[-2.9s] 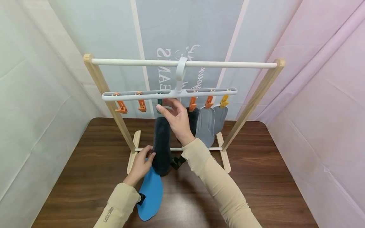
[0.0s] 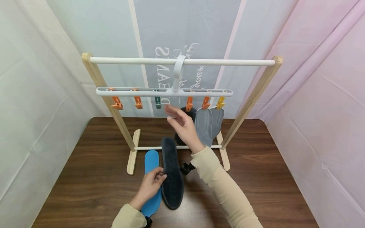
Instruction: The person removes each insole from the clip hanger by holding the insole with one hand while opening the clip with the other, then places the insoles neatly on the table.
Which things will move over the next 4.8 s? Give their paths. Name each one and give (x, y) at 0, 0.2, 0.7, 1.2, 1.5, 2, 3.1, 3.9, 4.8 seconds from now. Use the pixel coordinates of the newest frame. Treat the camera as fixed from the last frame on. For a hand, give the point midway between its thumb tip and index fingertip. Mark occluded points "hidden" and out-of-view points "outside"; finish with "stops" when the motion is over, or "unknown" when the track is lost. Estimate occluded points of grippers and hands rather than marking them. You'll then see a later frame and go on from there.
dark fleece insole: (172, 174) (174, 178) (177, 183) (176, 188) (177, 189) stops
dark fleece insole: (190, 116) (190, 116) (190, 116) (190, 116) (190, 116) (190, 116) (190, 116) (184, 127) (184, 131)
left hand: (168, 176) (171, 179) (173, 183) (173, 186) (172, 189) (172, 187) (176, 145) (180, 134) (178, 139)
right hand: (169, 112) (171, 112) (175, 117) (181, 117) (184, 117) (188, 116) (200, 110) (196, 108) (192, 106)

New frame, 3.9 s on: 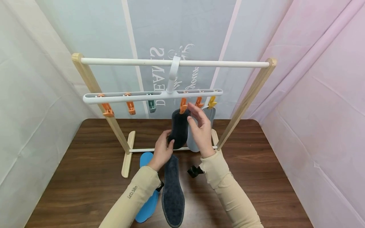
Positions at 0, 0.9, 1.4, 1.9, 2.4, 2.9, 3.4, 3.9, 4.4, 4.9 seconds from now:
dark fleece insole: (180, 129) (179, 133) (179, 137) (180, 138) (180, 141) (178, 152) (175, 159) (175, 171) (175, 181) (174, 186)
left hand: (175, 136) (174, 141) (175, 143) (176, 144) (176, 149) (173, 157) (171, 165) (171, 174) (169, 182) (168, 185)
right hand: (191, 110) (188, 107) (187, 104) (185, 104) (186, 102) (186, 103) (188, 104) (190, 107) (189, 108) (190, 110)

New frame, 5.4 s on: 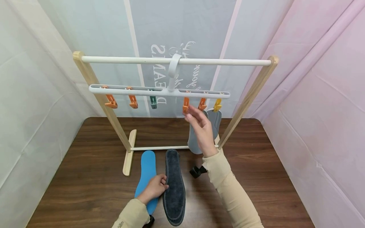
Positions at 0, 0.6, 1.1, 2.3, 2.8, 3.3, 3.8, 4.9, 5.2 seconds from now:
dark fleece insole: (175, 184) (177, 186) (179, 185) (178, 191) stops
gray insole: (193, 137) (193, 137) (193, 137) (193, 137) (193, 137) (204, 128) (205, 131) (202, 139) (203, 140)
left hand: (169, 185) (170, 184) (170, 185) (186, 153) (191, 142) (195, 141) (195, 143) (192, 151) (192, 152)
right hand: (191, 110) (195, 112) (204, 113) (211, 110) (210, 110) (212, 110) (212, 110) (206, 106) (205, 105)

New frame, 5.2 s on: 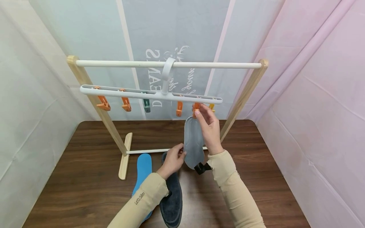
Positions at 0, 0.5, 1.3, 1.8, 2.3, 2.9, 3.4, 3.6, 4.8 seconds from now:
gray insole: (194, 142) (194, 144) (190, 152) (189, 159) (191, 167) (193, 175) (195, 181) stops
left hand: (188, 154) (188, 156) (186, 163) (185, 170) (187, 177) (190, 183) (191, 186) (190, 186) (188, 181)
right hand: (200, 107) (200, 107) (202, 104) (204, 107) (205, 111) (206, 114) (209, 115) (209, 115) (213, 114)

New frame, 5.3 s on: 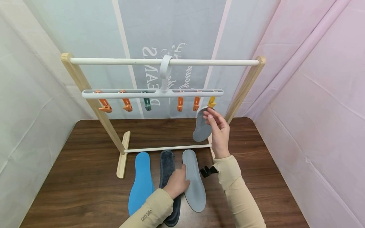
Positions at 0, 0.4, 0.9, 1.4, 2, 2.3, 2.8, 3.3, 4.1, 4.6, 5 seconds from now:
gray insole: (202, 125) (202, 125) (202, 125) (202, 125) (203, 123) (204, 123) (208, 127) (207, 130) (209, 136) (207, 141) (204, 146)
left hand: (189, 174) (190, 166) (190, 155) (194, 146) (199, 135) (202, 132) (203, 133) (202, 136) (205, 142) (206, 146) (205, 147)
right hand: (212, 112) (213, 111) (217, 111) (221, 111) (222, 111) (222, 111) (222, 111) (220, 109) (220, 105) stops

